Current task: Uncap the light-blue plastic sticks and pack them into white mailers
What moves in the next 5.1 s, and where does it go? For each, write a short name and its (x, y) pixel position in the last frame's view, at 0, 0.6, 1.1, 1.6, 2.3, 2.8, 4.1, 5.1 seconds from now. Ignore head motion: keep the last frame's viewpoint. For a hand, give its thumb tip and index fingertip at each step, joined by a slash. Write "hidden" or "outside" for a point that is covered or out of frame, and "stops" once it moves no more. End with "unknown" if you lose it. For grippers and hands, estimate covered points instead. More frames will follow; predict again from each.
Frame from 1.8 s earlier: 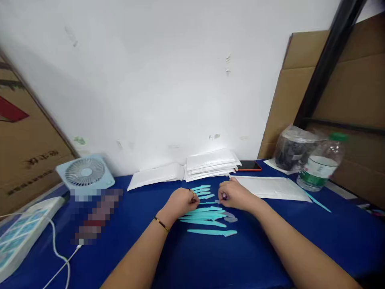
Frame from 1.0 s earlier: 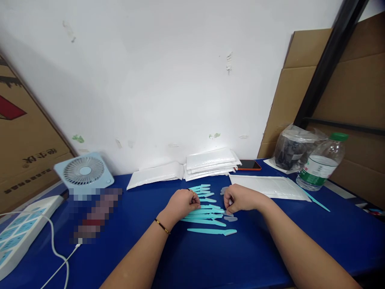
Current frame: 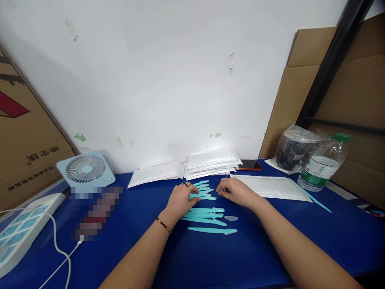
left hand: (199, 198)/(198, 194) (199, 207)/(196, 209) (197, 205)/(194, 208) (198, 201)/(197, 201) (198, 202)/(194, 203) (201, 204)/(198, 204) (195, 189)/(191, 196) (205, 219)/(204, 218)
right hand: (220, 193)/(218, 194) (228, 206)/(228, 205) (225, 203)/(226, 203) (218, 198)/(217, 198) (226, 199)/(225, 197) (215, 203)/(214, 202) (223, 181)/(216, 180) (222, 187)/(221, 188)

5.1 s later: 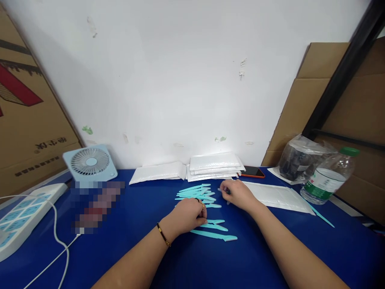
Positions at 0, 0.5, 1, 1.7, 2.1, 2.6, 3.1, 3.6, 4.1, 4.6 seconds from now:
bunch of light-blue plastic sticks: (196, 193) (196, 193) (196, 193) (196, 193) (196, 193) (196, 193) (196, 193) (196, 193) (204, 199) (208, 224)
light-blue plastic stick: (214, 235) (214, 235) (214, 235) (214, 235) (214, 235) (211, 229) (203, 213) (204, 212) hidden hidden
light-blue plastic stick: (208, 226) (197, 195) (198, 193) hidden hidden hidden hidden hidden hidden hidden
light-blue plastic stick: (209, 222) (209, 222) (209, 222) (197, 202) (200, 199) hidden hidden hidden hidden hidden
left hand: (206, 222)/(205, 221) (193, 199)/(194, 203) (199, 196)/(200, 194) (198, 202)/(197, 205) (201, 199)/(200, 200) (206, 229)/(207, 229) (197, 212)/(199, 215) (198, 212)/(200, 215) (202, 211)/(199, 191) (200, 215)/(200, 205)
right hand: (224, 192)/(223, 193) (222, 195)/(217, 197) (223, 192)/(216, 191) (226, 199)/(225, 200) (218, 198)/(216, 198) (235, 198)/(232, 198) (228, 205)/(226, 203) (223, 212)/(222, 212) (209, 212)/(203, 186) (214, 214)/(208, 206)

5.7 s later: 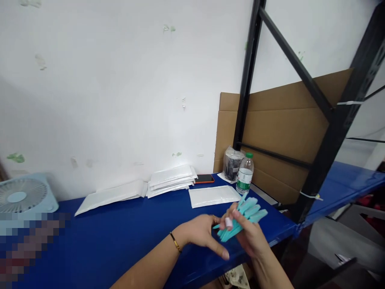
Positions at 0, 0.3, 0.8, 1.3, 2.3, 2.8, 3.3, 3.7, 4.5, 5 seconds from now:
white padded mailer: (215, 196) (222, 194) (216, 194) (176, 225) (163, 230) (163, 228) (163, 189) (163, 173) (170, 170) (170, 170)
white padded mailer: (111, 196) (111, 196) (111, 196) (111, 196) (111, 196) (111, 196) (111, 196) (111, 196) (115, 193) (121, 198)
bunch of light-blue plastic sticks: (234, 212) (262, 209) (265, 196) (195, 202) (134, 180) hidden hidden hidden hidden hidden
left hand: (227, 254)/(224, 230) (214, 210)/(206, 187) (197, 207)/(201, 201) (182, 228)/(194, 214) (159, 231)/(184, 204) (158, 223)/(187, 207) unknown

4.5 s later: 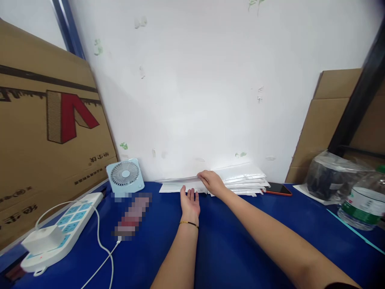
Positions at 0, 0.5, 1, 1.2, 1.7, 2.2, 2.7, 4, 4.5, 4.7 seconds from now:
white padded mailer: (185, 184) (200, 192) (230, 191) (228, 187) (207, 193) (204, 189) (200, 187) (319, 227) stops
bunch of light-blue plastic sticks: hidden hidden hidden (245, 224) (248, 222) (242, 227) (250, 233) (247, 250) (254, 243) (254, 243)
light-blue plastic stick: hidden hidden hidden hidden hidden hidden (223, 245) (225, 202) (226, 208) (226, 209)
left hand: (185, 187)/(186, 188) (185, 181)/(187, 179) (237, 179)/(221, 165) (247, 179)/(227, 162) (200, 182)/(191, 168) (198, 179)/(189, 166) (178, 172)/(185, 168) (219, 204)/(217, 205) (218, 207)/(218, 209) (222, 212)/(221, 207)
right hand: (201, 179)/(198, 179) (248, 210)/(237, 205) (251, 205)/(245, 204) (245, 207)/(242, 211) (261, 199)/(262, 211) (249, 204)/(247, 210) (255, 208)/(252, 191) (244, 251)/(233, 221) (239, 206)/(239, 207) (247, 207)/(246, 208)

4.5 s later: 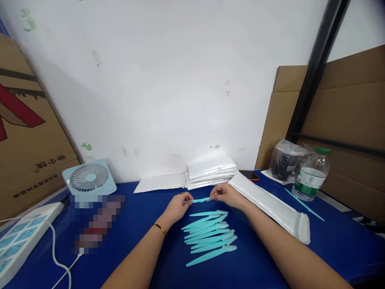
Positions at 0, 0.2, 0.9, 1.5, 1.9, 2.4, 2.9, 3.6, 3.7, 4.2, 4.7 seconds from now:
left hand: (192, 201)/(193, 202) (195, 205)/(196, 200) (197, 211)/(194, 208) (196, 209)/(194, 207) (203, 222)/(199, 222) (203, 223)/(198, 218) (200, 217)/(195, 211) (200, 217)/(197, 210) (203, 221)/(200, 215) (206, 228)/(201, 221) (200, 215)/(197, 210)
right hand: (211, 197)/(212, 197) (218, 197)/(218, 197) (218, 209)/(219, 207) (221, 203)/(222, 203) (224, 224)/(225, 221) (222, 220)/(222, 215) (224, 212)/(225, 209) (223, 208)/(224, 207) (222, 217)/(222, 213) (225, 209)/(226, 208) (223, 210)/(225, 208)

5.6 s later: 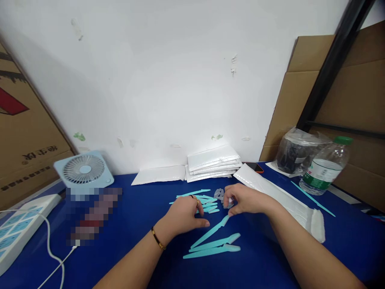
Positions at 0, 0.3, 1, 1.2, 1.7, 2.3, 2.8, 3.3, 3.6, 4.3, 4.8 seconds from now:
bunch of light-blue plastic sticks: (203, 202) (203, 202) (203, 202) (203, 202) (203, 202) (204, 209) (207, 225) (203, 225) stops
light-blue plastic stick: (212, 252) (212, 252) (212, 252) (212, 252) (212, 233) (205, 233) (215, 238) (210, 239) stops
left hand: (208, 226)/(200, 215) (204, 219)/(198, 218) (209, 233)/(204, 231) (201, 215)/(197, 213) (208, 235)/(204, 234) (210, 231)/(206, 206) (227, 245)/(221, 209) (193, 195)/(193, 195) (189, 189)/(191, 190) (193, 190)/(193, 191) (196, 200)/(195, 194)
right hand: (230, 216)/(226, 207) (228, 220)/(228, 214) (235, 237)/(232, 229) (232, 210)/(233, 207) (236, 235)/(232, 230) (233, 212)/(233, 211) (220, 190)/(214, 193) (221, 188)/(213, 185) (221, 176)/(221, 180) (216, 180)/(216, 184) (217, 202)/(217, 203)

